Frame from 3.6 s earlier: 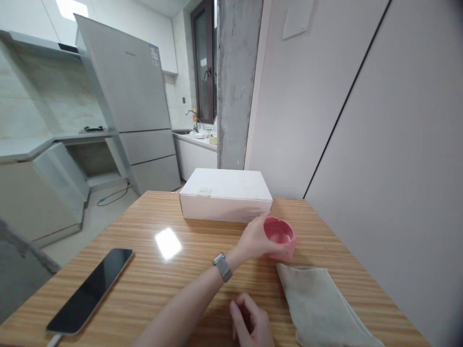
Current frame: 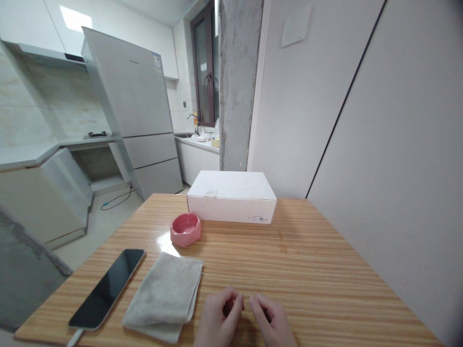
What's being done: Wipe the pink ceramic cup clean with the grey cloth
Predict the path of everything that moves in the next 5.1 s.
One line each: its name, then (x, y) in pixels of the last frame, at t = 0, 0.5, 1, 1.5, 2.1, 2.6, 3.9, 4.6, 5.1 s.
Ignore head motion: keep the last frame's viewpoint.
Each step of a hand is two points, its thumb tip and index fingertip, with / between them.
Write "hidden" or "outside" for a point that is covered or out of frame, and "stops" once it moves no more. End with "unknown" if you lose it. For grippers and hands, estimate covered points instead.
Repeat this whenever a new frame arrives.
pink ceramic cup: (185, 230) (185, 230) (185, 230) (185, 230) (185, 230) (185, 230) (233, 231) stops
grey cloth: (166, 295) (166, 295) (166, 295) (166, 295) (166, 295) (166, 295) (166, 295) (166, 295) (169, 279)
left hand: (243, 295)/(243, 314) (243, 296)/(242, 316) (243, 297)/(243, 318) (243, 296)/(243, 316) (243, 297)/(242, 318) (247, 307)/(248, 319) (238, 239)/(233, 216) outside/(191, 280) (165, 294)/(171, 284)
right hand: (249, 297)/(255, 323) (248, 299)/(254, 328) (248, 299)/(249, 326) (248, 298)/(248, 321) (248, 298)/(248, 320) (248, 297)/(250, 321) (251, 295)/(262, 321) (251, 296)/(259, 321) (249, 287)/(243, 306)

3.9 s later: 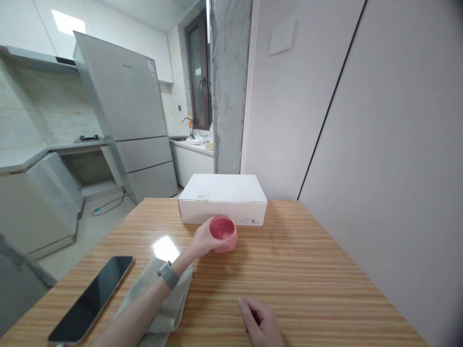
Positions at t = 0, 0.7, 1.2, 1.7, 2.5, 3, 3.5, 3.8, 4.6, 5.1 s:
pink ceramic cup: (223, 234) (222, 234) (222, 234) (222, 234) (230, 238) (225, 250) (220, 262) (228, 248) (228, 253) (222, 254)
grey cloth: (161, 302) (161, 302) (157, 286) (241, 297) (250, 227) (232, 264) (233, 255) (244, 253) (242, 249) (238, 257)
left hand: (228, 242)/(224, 218) outside/(178, 285) (150, 300)/(159, 290) (240, 319)/(244, 294) (236, 258)/(225, 221) unknown
right hand: (239, 298)/(250, 323) (238, 298)/(247, 324) (236, 290)/(231, 309) unknown

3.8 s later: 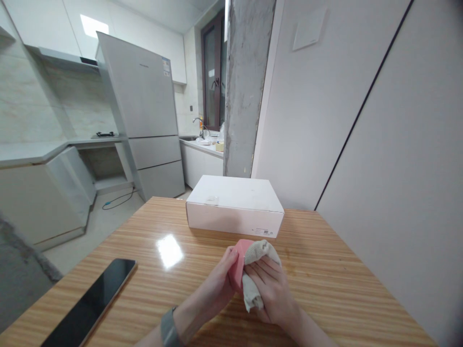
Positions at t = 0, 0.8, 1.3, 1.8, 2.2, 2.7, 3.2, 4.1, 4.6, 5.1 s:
pink ceramic cup: (241, 266) (241, 272) (233, 273) (234, 274) (236, 268) (226, 283) (231, 282) (221, 311) (229, 279) (235, 268)
grey cloth: (257, 271) (256, 268) (251, 277) (250, 279) (252, 271) (244, 295) (249, 284) (240, 307) (243, 289) (251, 280)
left hand: (235, 250)/(248, 248) (236, 251)/(250, 255) (231, 247)/(251, 257) (232, 246)/(249, 252) (230, 244)/(250, 251) (229, 243)/(236, 263) (235, 248)/(246, 258) (240, 259)/(248, 278) (237, 252)/(245, 262) (236, 250)/(243, 255)
right hand: (248, 297)/(237, 266) (253, 295)/(238, 267) (249, 307)/(232, 276) (247, 302)/(232, 279) (244, 299)/(233, 270) (240, 321)/(225, 289) (245, 311)/(230, 287) (234, 346)/(218, 308) (237, 315)/(226, 293) (242, 307)/(232, 275)

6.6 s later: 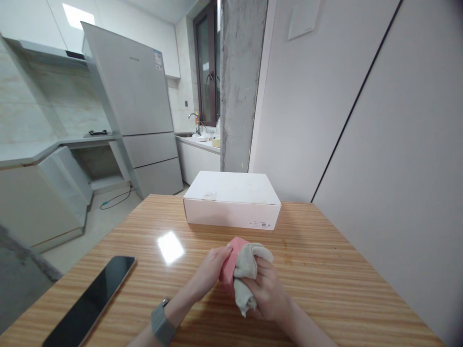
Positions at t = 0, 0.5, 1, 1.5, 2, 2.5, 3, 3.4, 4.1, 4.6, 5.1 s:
pink ceramic cup: (232, 263) (226, 272) (235, 258) (229, 275) (239, 259) (231, 273) (234, 266) (240, 264) (237, 264) (235, 270) (227, 279)
grey cloth: (248, 273) (239, 293) (249, 270) (247, 278) (256, 264) (249, 277) (251, 274) (258, 273) (254, 273) (253, 282) (245, 290)
left hand: (233, 244)/(240, 261) (230, 242)/(240, 257) (234, 244)/(239, 249) (232, 241)/(244, 253) (235, 245)/(248, 251) (230, 244)/(239, 251) (234, 246)/(245, 253) (231, 245)/(250, 250) (237, 249)/(247, 255) (236, 251)/(246, 257) (235, 249)/(242, 263)
right hand: (241, 297)/(232, 281) (236, 313)/(224, 295) (241, 291)/(232, 273) (242, 305)/(232, 289) (249, 289)/(238, 270) (245, 304)/(233, 283) (246, 294)/(235, 277) (253, 297)/(242, 278) (249, 297)/(238, 278) (248, 306)/(237, 286) (242, 314)/(230, 295)

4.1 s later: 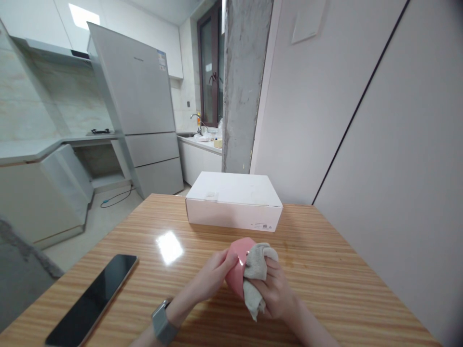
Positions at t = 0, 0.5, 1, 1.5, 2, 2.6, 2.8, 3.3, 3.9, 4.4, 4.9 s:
pink ceramic cup: (239, 265) (237, 271) (229, 280) (243, 270) (235, 276) (241, 263) (232, 279) (244, 260) (235, 281) (248, 261) (245, 265)
grey cloth: (256, 275) (255, 283) (248, 291) (261, 284) (253, 287) (258, 276) (247, 298) (261, 271) (254, 291) (266, 271) (254, 299)
left hand: (239, 250)/(250, 257) (239, 252)/(248, 259) (237, 250)/(245, 264) (239, 252)/(237, 260) (232, 250)/(241, 263) (234, 243)/(255, 254) (231, 242)/(247, 260) (243, 257)/(250, 254) (236, 247)/(249, 261) (243, 259)/(252, 256) unknown
right hand: (252, 298)/(241, 279) (251, 307)/(239, 287) (244, 315)/(232, 296) (256, 306)/(245, 290) (249, 311)/(238, 299) (252, 301)/(241, 280) (243, 310)/(232, 300) (256, 292)/(246, 275) (253, 316)/(240, 295) (261, 292)/(250, 276) (249, 313)/(238, 306)

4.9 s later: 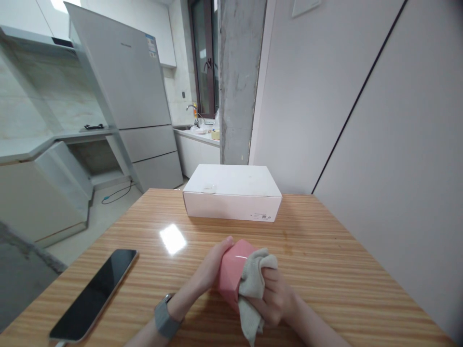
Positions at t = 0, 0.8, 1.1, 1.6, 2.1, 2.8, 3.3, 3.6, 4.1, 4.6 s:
pink ceramic cup: (244, 255) (240, 261) (238, 267) (241, 256) (228, 282) (249, 253) (233, 275) (237, 260) (234, 270) (241, 254)
grey cloth: (253, 288) (259, 274) (256, 280) (257, 270) (247, 293) (269, 253) (254, 286) (255, 271) (255, 286) (260, 259)
right hand: (248, 302)/(237, 295) (254, 295)/(243, 275) (253, 302)/(238, 283) (254, 291)/(242, 273) (248, 317)/(234, 304) (262, 274)/(251, 255) (251, 308)/(237, 293) (251, 290)/(240, 274) (253, 302)/(241, 293) (255, 281)/(244, 263)

